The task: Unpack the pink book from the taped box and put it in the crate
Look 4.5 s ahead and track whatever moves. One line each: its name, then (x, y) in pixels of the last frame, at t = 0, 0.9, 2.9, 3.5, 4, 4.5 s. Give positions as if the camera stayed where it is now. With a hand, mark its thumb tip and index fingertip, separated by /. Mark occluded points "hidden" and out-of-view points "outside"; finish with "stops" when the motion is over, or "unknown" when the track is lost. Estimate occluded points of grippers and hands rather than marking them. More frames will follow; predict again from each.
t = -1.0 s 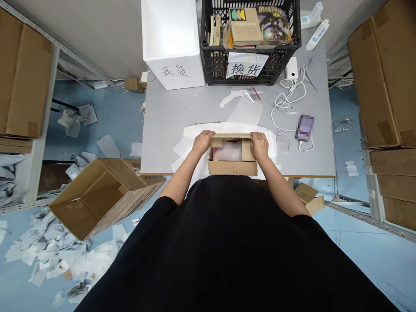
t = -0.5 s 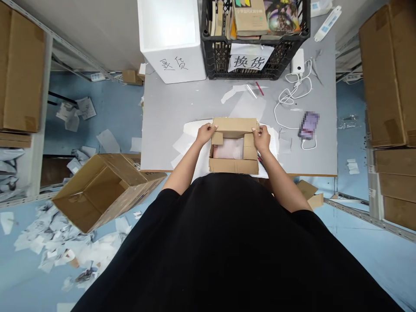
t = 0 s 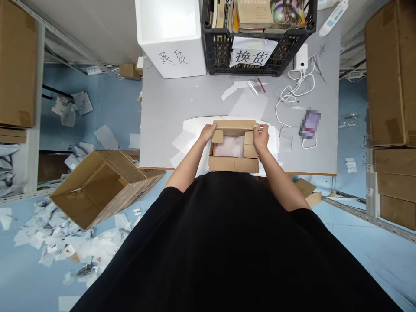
small cardboard box: (234, 149) (235, 150) (232, 127) stops
pink book: (228, 148) (228, 148) (230, 148) (228, 127) (230, 105) (227, 153)
white foam wrapping sheet: (230, 148) (230, 148) (232, 148) (230, 127) (232, 106) (230, 154)
left hand: (216, 124)/(214, 128) (206, 133)/(201, 128) (227, 148)/(223, 139) (225, 128)/(221, 122) (225, 106)/(214, 94) (221, 152)/(215, 142)
right hand: (256, 126)/(259, 126) (259, 141)/(261, 132) (228, 144)/(232, 144) (229, 128)/(229, 124) unknown

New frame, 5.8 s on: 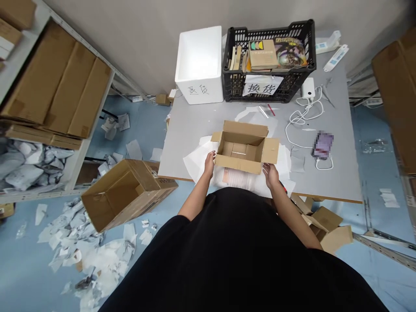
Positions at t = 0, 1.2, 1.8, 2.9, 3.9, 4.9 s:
small cardboard box: (242, 148) (302, 246) (271, 217) hidden hidden hidden
pink book: (235, 178) (235, 178) (238, 176) (238, 175) (231, 165) (231, 164)
white foam wrapping sheet: (239, 179) (239, 179) (242, 178) (240, 176) (231, 171) (240, 171)
left hand: (213, 155)/(217, 152) (287, 216)/(291, 214) (243, 174)/(245, 172) (229, 174)/(226, 168) (223, 169)/(221, 165) (236, 170)/(238, 168)

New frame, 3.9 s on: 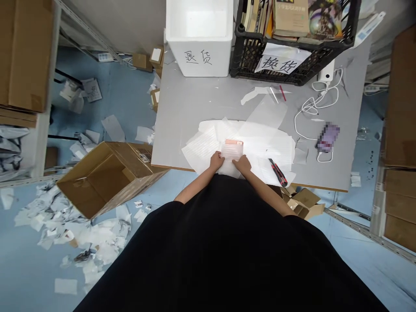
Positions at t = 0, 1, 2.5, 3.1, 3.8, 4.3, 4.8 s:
pink book: (232, 153) (233, 152) (215, 150) (215, 150) (212, 148) (206, 147) (211, 150)
white foam wrapping sheet: (231, 159) (241, 159) (233, 157) (234, 157) (233, 156) (228, 156) (244, 156)
left hand: (224, 158)/(222, 154) (239, 160)/(241, 158) (214, 155)/(210, 152) (221, 158)/(218, 151) (221, 159)/(215, 150) (211, 154)/(208, 148) (211, 151)/(208, 149)
right hand: (233, 161)/(240, 158) (250, 154)/(251, 154) (245, 170)/(246, 163) (247, 169)/(248, 164) (248, 171)/(251, 164) (252, 167)/(250, 164) (275, 165)/(274, 164)

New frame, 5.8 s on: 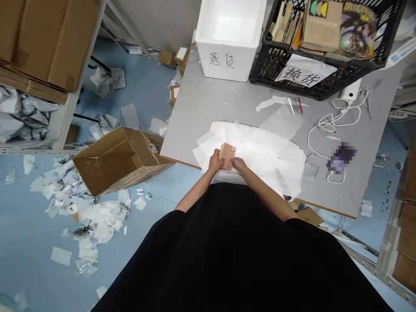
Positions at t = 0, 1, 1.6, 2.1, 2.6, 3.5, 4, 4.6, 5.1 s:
pink book: (227, 157) (245, 166) (248, 166) (256, 164) (251, 167) (320, 43) (315, 29) stops
left hand: (223, 159)/(222, 153) (239, 167)/(237, 162) (242, 165)/(241, 159) (256, 162)/(255, 164) (246, 167)/(246, 162) (305, 49)/(304, 36) (301, 47)/(300, 38) (257, 112)/(257, 105) (254, 142)/(252, 138)
right hand: (230, 160)/(229, 159) (250, 171)/(250, 169) (250, 169)/(251, 167) (250, 168)/(254, 165) (257, 170)/(258, 167) (323, 53)/(324, 50) (305, 53)/(312, 42) (292, 109)/(292, 102) (269, 145)/(268, 139)

